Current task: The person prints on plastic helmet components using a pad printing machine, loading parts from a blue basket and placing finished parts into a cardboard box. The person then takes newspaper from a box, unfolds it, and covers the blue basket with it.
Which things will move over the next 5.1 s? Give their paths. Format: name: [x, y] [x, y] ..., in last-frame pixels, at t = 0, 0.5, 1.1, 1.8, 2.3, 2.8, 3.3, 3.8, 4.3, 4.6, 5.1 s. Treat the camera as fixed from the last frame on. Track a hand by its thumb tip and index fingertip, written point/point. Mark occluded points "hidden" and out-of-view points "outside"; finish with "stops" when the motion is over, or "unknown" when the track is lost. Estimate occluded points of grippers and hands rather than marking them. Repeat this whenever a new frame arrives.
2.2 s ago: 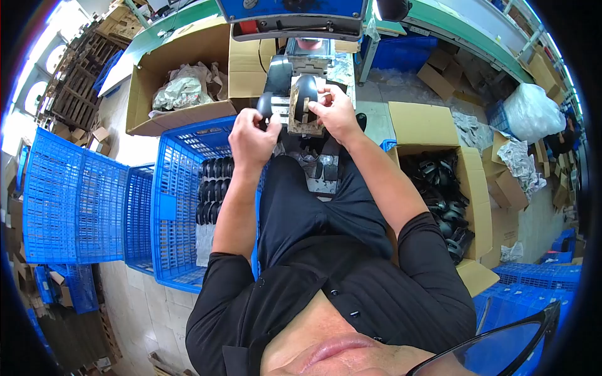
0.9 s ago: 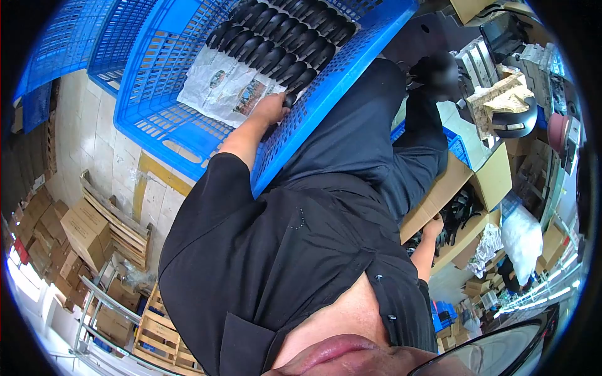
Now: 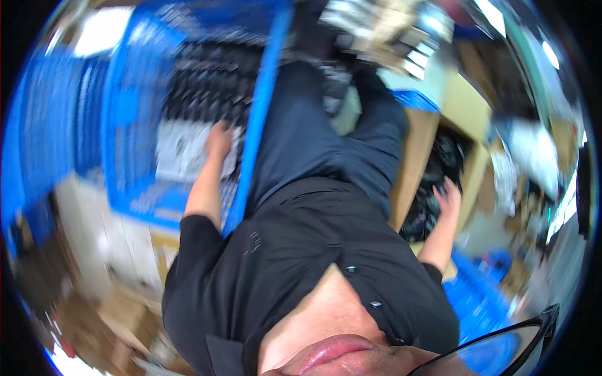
black curved plastic shell: [414, 42] [414, 42] [414, 42] outside [211, 138] [240, 166] [242, 165] [243, 167] [243, 166] [242, 164] hidden
black curved plastic shell: hidden [455, 173] [420, 116] [424, 24] [414, 33] stops
left hand: [232, 128]/[227, 125] [291, 77]/[282, 65] [421, 145]/[406, 137] [418, 26]/[390, 11] [215, 126]/[200, 133] [236, 175]/[232, 169] [238, 175]/[238, 171] [239, 178]/[236, 169] [237, 172]/[238, 168] [237, 170]/[234, 167] [243, 82]/[237, 88]
right hand: [447, 179]/[444, 175] [462, 182]/[468, 172] [426, 138]/[429, 118] [435, 38]/[438, 26] [445, 115]/[452, 106] [418, 171]/[422, 170] [417, 181]/[419, 179] [416, 182]/[417, 181] [416, 183]/[416, 183] [426, 181]/[424, 177] [464, 172]/[451, 170]

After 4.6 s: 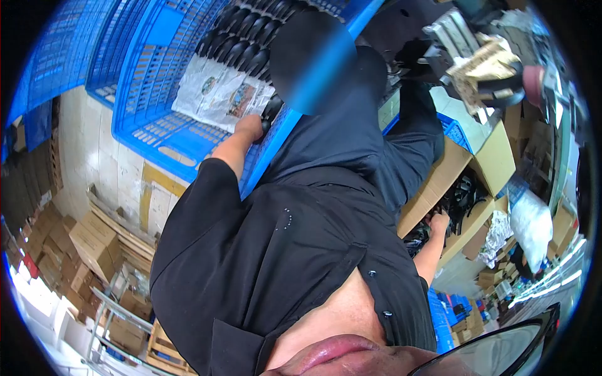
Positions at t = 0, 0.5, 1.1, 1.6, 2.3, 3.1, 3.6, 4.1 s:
black curved plastic shell: [501, 88] [501, 88] [516, 83] hidden hidden hidden hidden hidden
black curved plastic shell: hidden [465, 216] [524, 157] [509, 84] [504, 88] stops
left hand: [259, 129]/[256, 126] [308, 46]/[297, 48] [530, 126]/[526, 92] [427, 48]/[396, 31] [261, 101]/[250, 94] [268, 105]/[260, 94] [255, 93]/[250, 94] [261, 86]/[266, 89]
right hand: [435, 210]/[433, 205] [474, 219]/[464, 212] [515, 178]/[516, 164] [513, 100]/[518, 94] [437, 205]/[446, 207] [423, 219]/[428, 221] [430, 222]/[430, 224] [441, 232]/[445, 231]

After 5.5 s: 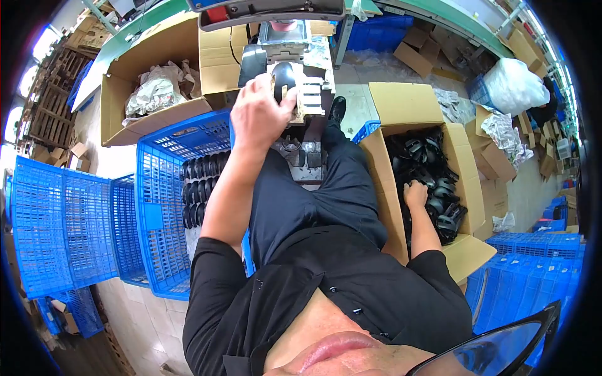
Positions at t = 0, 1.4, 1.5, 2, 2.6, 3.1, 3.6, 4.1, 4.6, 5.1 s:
black curved plastic shell: [283, 79] [237, 227] [237, 226] [234, 227] hidden hidden hidden hidden hidden hidden
black curved plastic shell: hidden [348, 101] [344, 97] [302, 85] [290, 87] [287, 112] [135, 83] hidden hidden hidden
left hand: [293, 90]/[268, 77] [238, 232]/[229, 229] [238, 231]/[230, 228] [235, 224]/[230, 225] [240, 218]/[237, 222] [253, 159]/[240, 148] [159, 92]/[154, 97] [286, 165]/[282, 168] [294, 178]/[290, 178] [297, 179]/[294, 178]
right hand: [406, 186]/[412, 183] [356, 100]/[351, 87] [351, 96]/[346, 82] [309, 84]/[310, 69] [296, 90]/[302, 73] [296, 120]/[294, 97] [359, 135]/[362, 121] [430, 181]/[435, 178] [436, 149]/[438, 143] [431, 158]/[440, 145]

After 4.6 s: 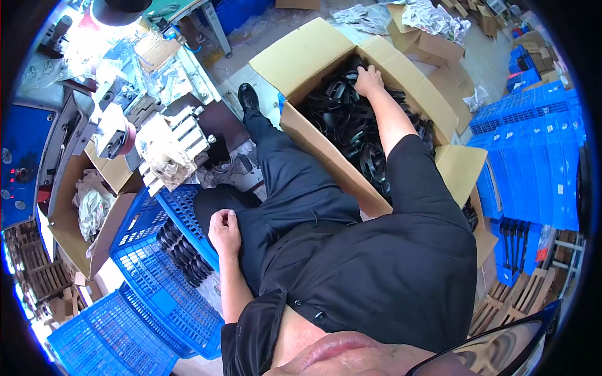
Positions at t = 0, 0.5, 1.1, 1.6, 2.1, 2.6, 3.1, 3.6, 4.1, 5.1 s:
black curved plastic shell: hidden [358, 86] [196, 135] [188, 131] [152, 152] stops
black curved plastic shell: hidden hidden hidden hidden hidden hidden hidden [355, 94] [355, 99] [244, 202]
left hand: [231, 212]/[230, 214] [235, 211]/[232, 211] [145, 175]/[135, 182] [217, 216]/[214, 222] [219, 216]/[215, 220] [223, 212]/[220, 218] [224, 208]/[221, 215] [221, 212]/[218, 216] [190, 212]/[186, 212] [232, 195]/[233, 189]
right hand: [362, 80]/[361, 71] [359, 95]/[362, 75] [208, 141]/[200, 123] [197, 134]/[191, 119] [157, 162]/[152, 134] [282, 139]/[283, 119] [366, 82]/[369, 90] [352, 93]/[352, 98] [350, 106]/[353, 109] [257, 210]/[255, 207]

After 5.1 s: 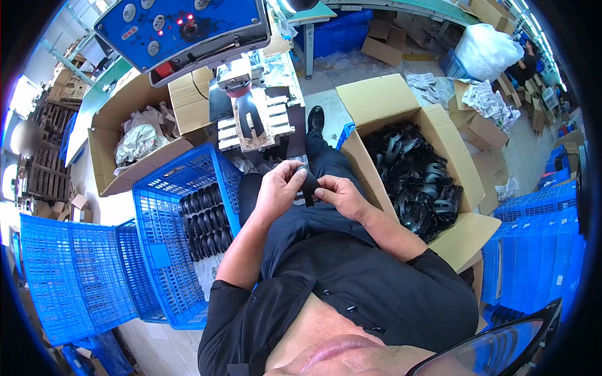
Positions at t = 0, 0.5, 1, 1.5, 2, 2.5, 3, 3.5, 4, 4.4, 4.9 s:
black curved plastic shell: [248, 113] [248, 113] [245, 103] [213, 151] [195, 204] [228, 256] [233, 254] hidden hidden hidden hidden
black curved plastic shell: [307, 183] [317, 172] [302, 139] [247, 110] [249, 116] [249, 116] [249, 116] [249, 116] [249, 116] [249, 116] [246, 103]
black curved plastic shell: hidden hidden hidden hidden hidden hidden hidden [422, 157] [314, 159] [303, 159] [291, 118]
left hand: [303, 171]/[303, 169] [272, 148]/[267, 144] [260, 109]/[238, 106] [223, 155]/[210, 163] [199, 203]/[194, 208] [230, 259]/[222, 260] [236, 258]/[227, 257] [220, 246]/[217, 247] [278, 186]/[249, 156] [292, 179]/[289, 175] [259, 109]/[234, 107]
right hand: [315, 193]/[313, 191] [327, 181]/[327, 175] [309, 150]/[312, 146] [251, 115]/[258, 102] [312, 121]/[316, 107] [391, 194]/[395, 190] [400, 184]/[402, 182] [425, 158]/[429, 155] [340, 170]/[335, 166] [318, 146]/[309, 139] [294, 128]/[299, 109]

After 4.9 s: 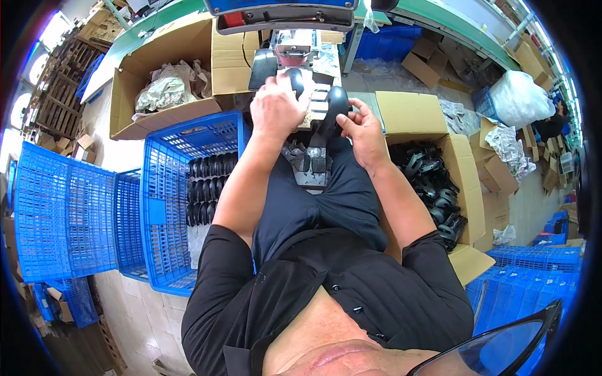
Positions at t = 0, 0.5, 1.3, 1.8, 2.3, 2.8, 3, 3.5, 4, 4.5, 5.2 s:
black curved plastic shell: [294, 81] [242, 117] [219, 230] stops
black curved plastic shell: [336, 107] [293, 89] [293, 93] [293, 93] [293, 93] [293, 93] [293, 93] [293, 93] [289, 81] [228, 148] [213, 231]
black curved plastic shell: hidden hidden hidden hidden hidden [431, 161] [372, 159] [328, 153] [330, 97] [294, 91] [294, 91]
left hand: [308, 89]/[284, 81] [251, 124]/[236, 131] [219, 234]/[213, 233] [223, 233]/[216, 232] [211, 227]/[208, 228] [243, 161]/[238, 156] [323, 172]/[317, 149] [324, 165]/[315, 165] [304, 90]/[281, 87] [233, 155]/[222, 159] [213, 236]/[205, 234]
right hand: [338, 117]/[345, 101] [293, 94]/[304, 77] [395, 204]/[398, 198] [396, 202]/[400, 200] [428, 183]/[424, 182] [435, 160]/[443, 154] [378, 161]/[380, 142] [337, 161]/[337, 146] [337, 103]/[338, 90] [312, 95]/[318, 82] [400, 203]/[405, 198]

